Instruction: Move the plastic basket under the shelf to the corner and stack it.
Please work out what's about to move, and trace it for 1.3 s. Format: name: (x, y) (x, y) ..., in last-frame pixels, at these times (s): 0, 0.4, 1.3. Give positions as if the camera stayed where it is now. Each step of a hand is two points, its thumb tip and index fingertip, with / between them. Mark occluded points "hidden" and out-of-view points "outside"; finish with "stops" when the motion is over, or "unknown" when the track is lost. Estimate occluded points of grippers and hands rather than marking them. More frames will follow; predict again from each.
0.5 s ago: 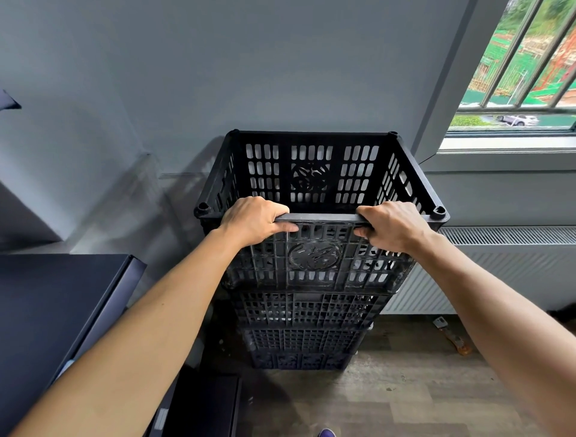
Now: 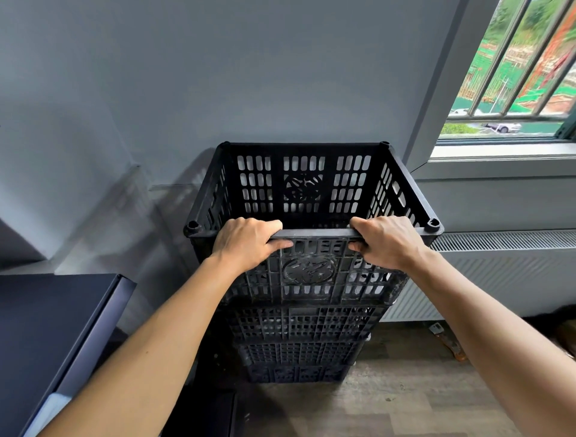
left hand: (291, 238)/(269, 235) (291, 240)/(270, 234) (298, 244)/(291, 225)
right hand: (352, 243)/(364, 235) (351, 241)/(361, 234) (358, 261)/(352, 220)

